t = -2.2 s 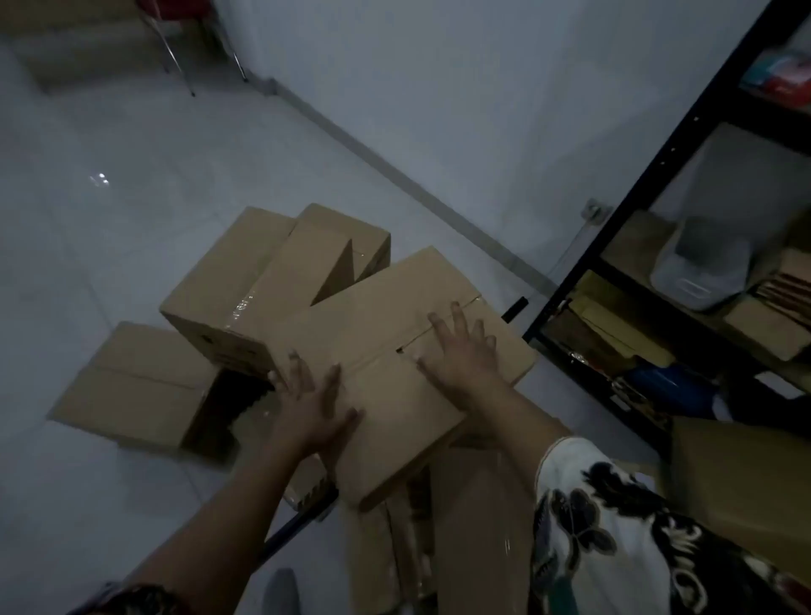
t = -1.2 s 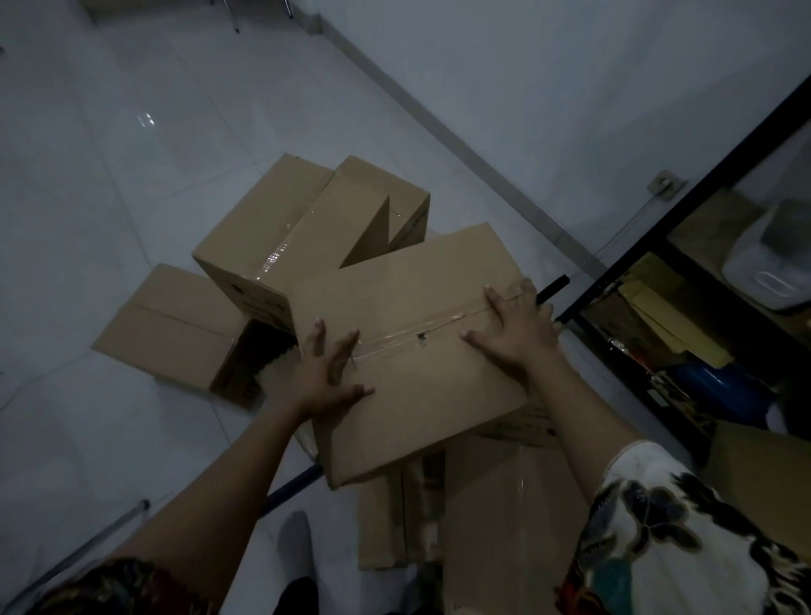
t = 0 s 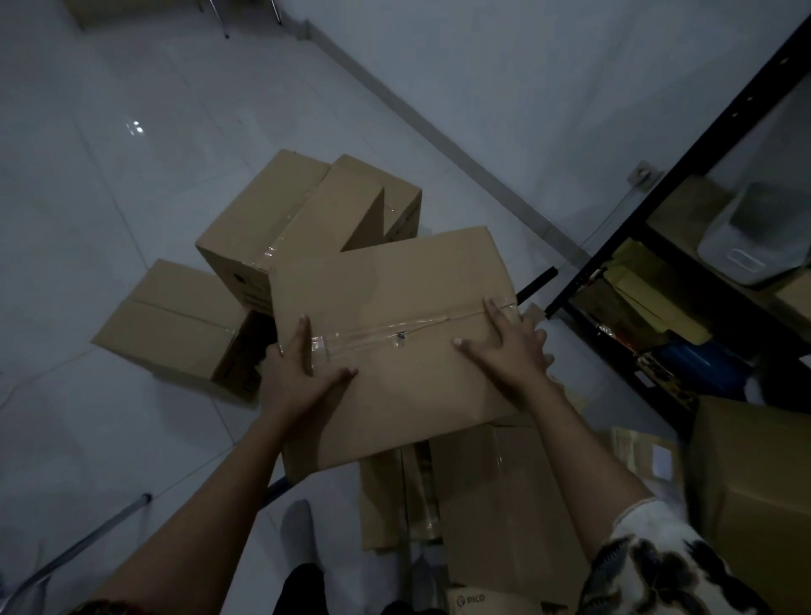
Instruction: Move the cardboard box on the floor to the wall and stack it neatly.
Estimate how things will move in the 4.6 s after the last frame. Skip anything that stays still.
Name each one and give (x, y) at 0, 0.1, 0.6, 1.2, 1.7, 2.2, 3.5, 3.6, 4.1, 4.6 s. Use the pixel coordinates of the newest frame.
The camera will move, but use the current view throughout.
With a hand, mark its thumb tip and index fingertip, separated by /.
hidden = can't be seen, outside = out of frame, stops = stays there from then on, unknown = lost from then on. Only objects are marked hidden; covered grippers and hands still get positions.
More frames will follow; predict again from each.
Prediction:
taped cardboard box with small hole on top: (398, 345) (389, 340) (274, 303) outside outside outside outside outside outside outside
left hand: (355, 366)/(300, 313) (343, 360)/(287, 307) (196, 318)/(113, 249) outside outside outside outside outside outside outside
right hand: (454, 339)/(490, 297) (445, 336)/(484, 289) (348, 306)/(405, 246) (101, 212)/(181, 157) outside/(7, 118) outside outside outside outside outside

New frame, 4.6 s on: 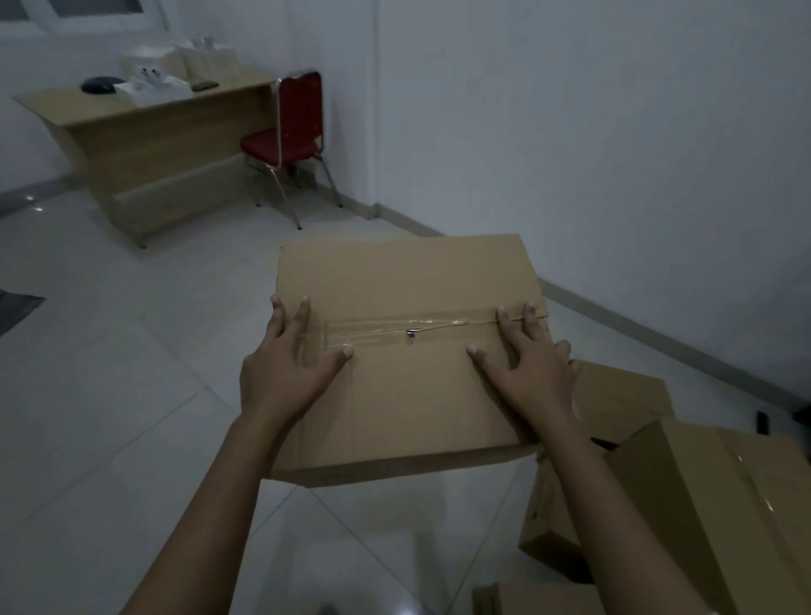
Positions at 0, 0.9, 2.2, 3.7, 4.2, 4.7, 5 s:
taped cardboard box with small hole on top: (412, 350) (472, 223) (602, 151) (767, 192) outside (804, 285) (779, 313)
left hand: (349, 343)/(303, 294) (437, 204)/(423, 175) (581, 132)/(578, 122) (755, 170)/(755, 165) (808, 212)/(793, 208) (781, 272)/(771, 259) (755, 303)/(748, 291)
right hand: (475, 346)/(502, 308) (513, 228)/(548, 217) (630, 157)/(660, 155) (809, 198)/outside outside outside outside

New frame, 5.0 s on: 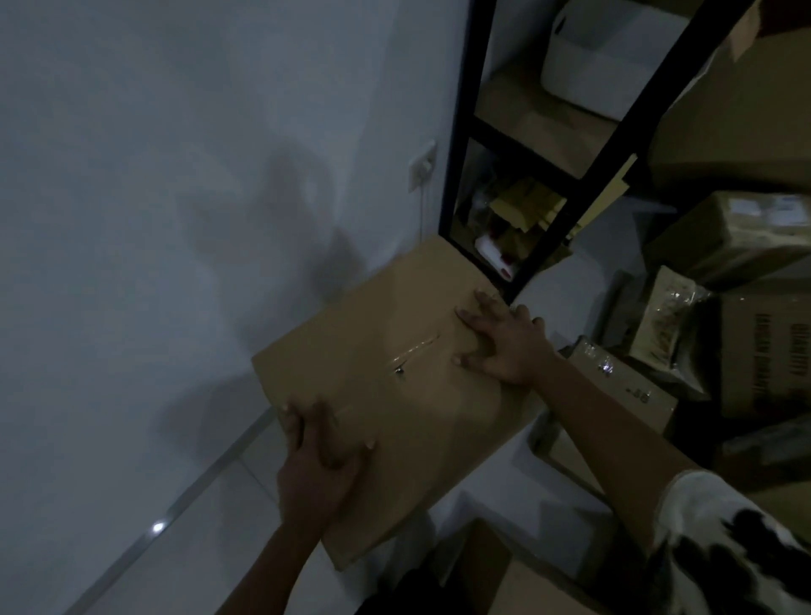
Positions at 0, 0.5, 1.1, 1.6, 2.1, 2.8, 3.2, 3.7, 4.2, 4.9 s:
taped cardboard box with small hole on top: (399, 385) (396, 381) (384, 380) (390, 372) (395, 364) (409, 339) (407, 343) (401, 339) (417, 351) (417, 351)
left hand: (372, 440)/(319, 395) (384, 454)/(344, 396) (388, 446)/(348, 399) (376, 457)/(348, 401) (351, 451)/(346, 397) (372, 422)/(364, 374) (371, 415)/(365, 373) (348, 404)/(347, 368) (385, 394)/(388, 349) (743, 541)/outside
right hand: (455, 355)/(458, 304) (437, 361)/(432, 319) (418, 366)/(413, 323) (396, 402)/(398, 361) (354, 470)/(361, 401) (378, 440)/(377, 376) (378, 412)/(406, 367) (367, 424)/(402, 377) (386, 395)/(410, 352) (685, 520)/outside

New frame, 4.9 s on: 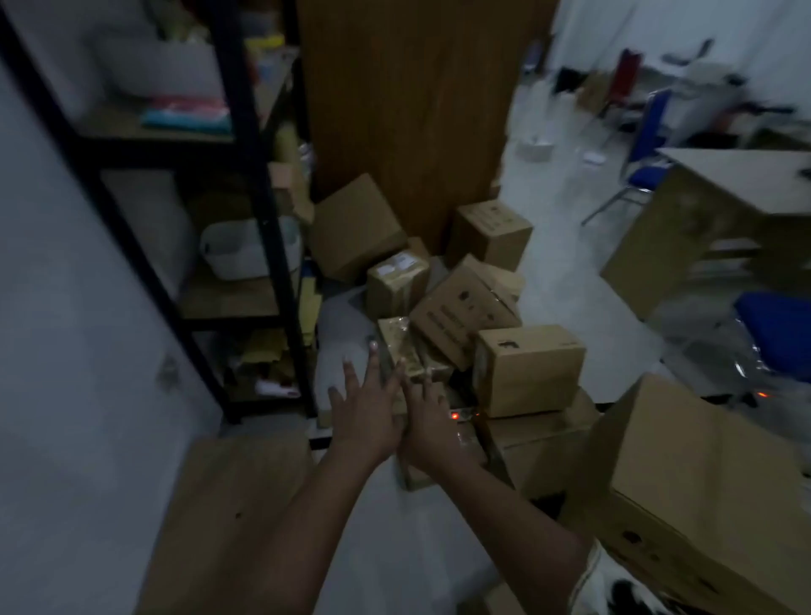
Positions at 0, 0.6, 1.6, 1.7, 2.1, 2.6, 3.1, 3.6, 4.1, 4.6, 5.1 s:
taped cardboard box with printed side: (703, 488) (703, 488) (703, 488) (703, 488) (703, 488) (703, 488) (703, 488) (703, 488) (700, 479) (717, 499) (772, 542)
left hand: (399, 411)/(401, 357) (729, 476)/(737, 408) outside outside outside outside outside (770, 523)/(707, 482) (757, 527)/(687, 491) (754, 518)/(680, 492) outside/(753, 564)
right hand: (393, 424)/(407, 369) (691, 483)/(730, 438) outside outside outside outside outside (780, 460)/(750, 413) (728, 450)/(695, 413) (756, 471)/(716, 427) (807, 492)/(745, 435)

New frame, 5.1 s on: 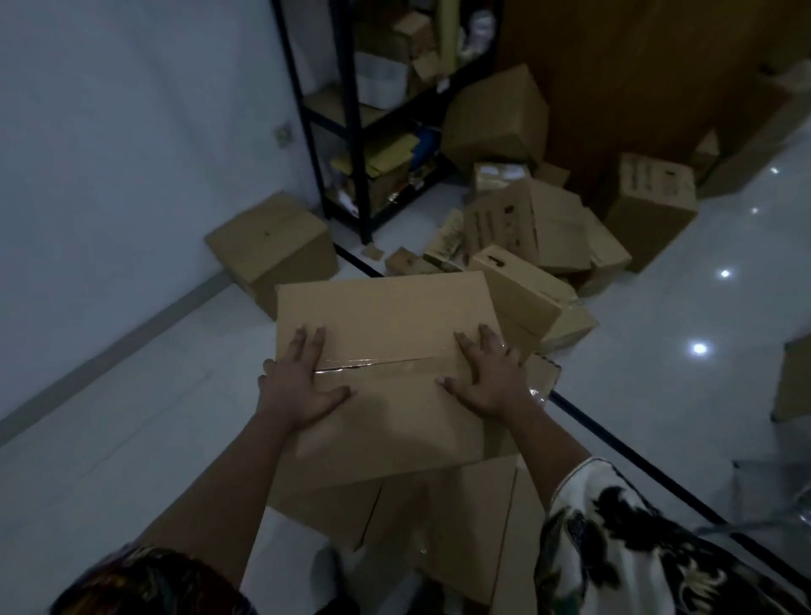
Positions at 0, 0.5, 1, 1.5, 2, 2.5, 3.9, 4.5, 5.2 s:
taped cardboard box with printed side: (387, 378) (190, 368) outside outside outside (10, 241) (168, 293) stops
left hand: (352, 387)/(320, 324) (105, 389)/(36, 325) outside outside outside outside (139, 303)/(127, 298) (149, 320)/(135, 304) (145, 314)/(138, 302)
right hand: (441, 377)/(460, 329) (233, 342)/(252, 282) (6, 352)/(34, 283) outside outside (36, 219)/(64, 192) (186, 269)/(197, 258) (190, 300)/(181, 277) (203, 324)/(166, 302)

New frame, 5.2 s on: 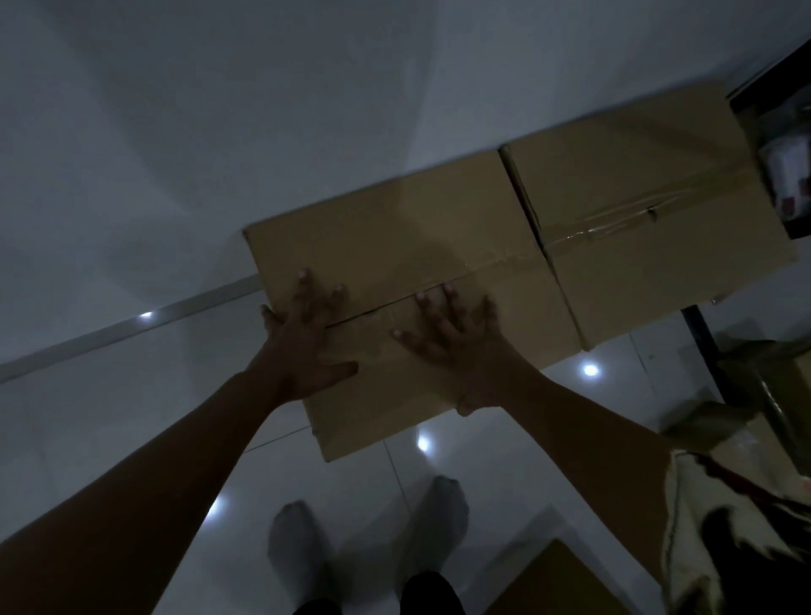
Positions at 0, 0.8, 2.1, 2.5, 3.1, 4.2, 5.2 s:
taped cardboard box with printed side: (412, 302) (433, 302) stops
left hand: (363, 368)/(337, 284) (530, 349)/(577, 234) unknown
right hand: (457, 409)/(401, 323) (556, 342)/(613, 234) unknown

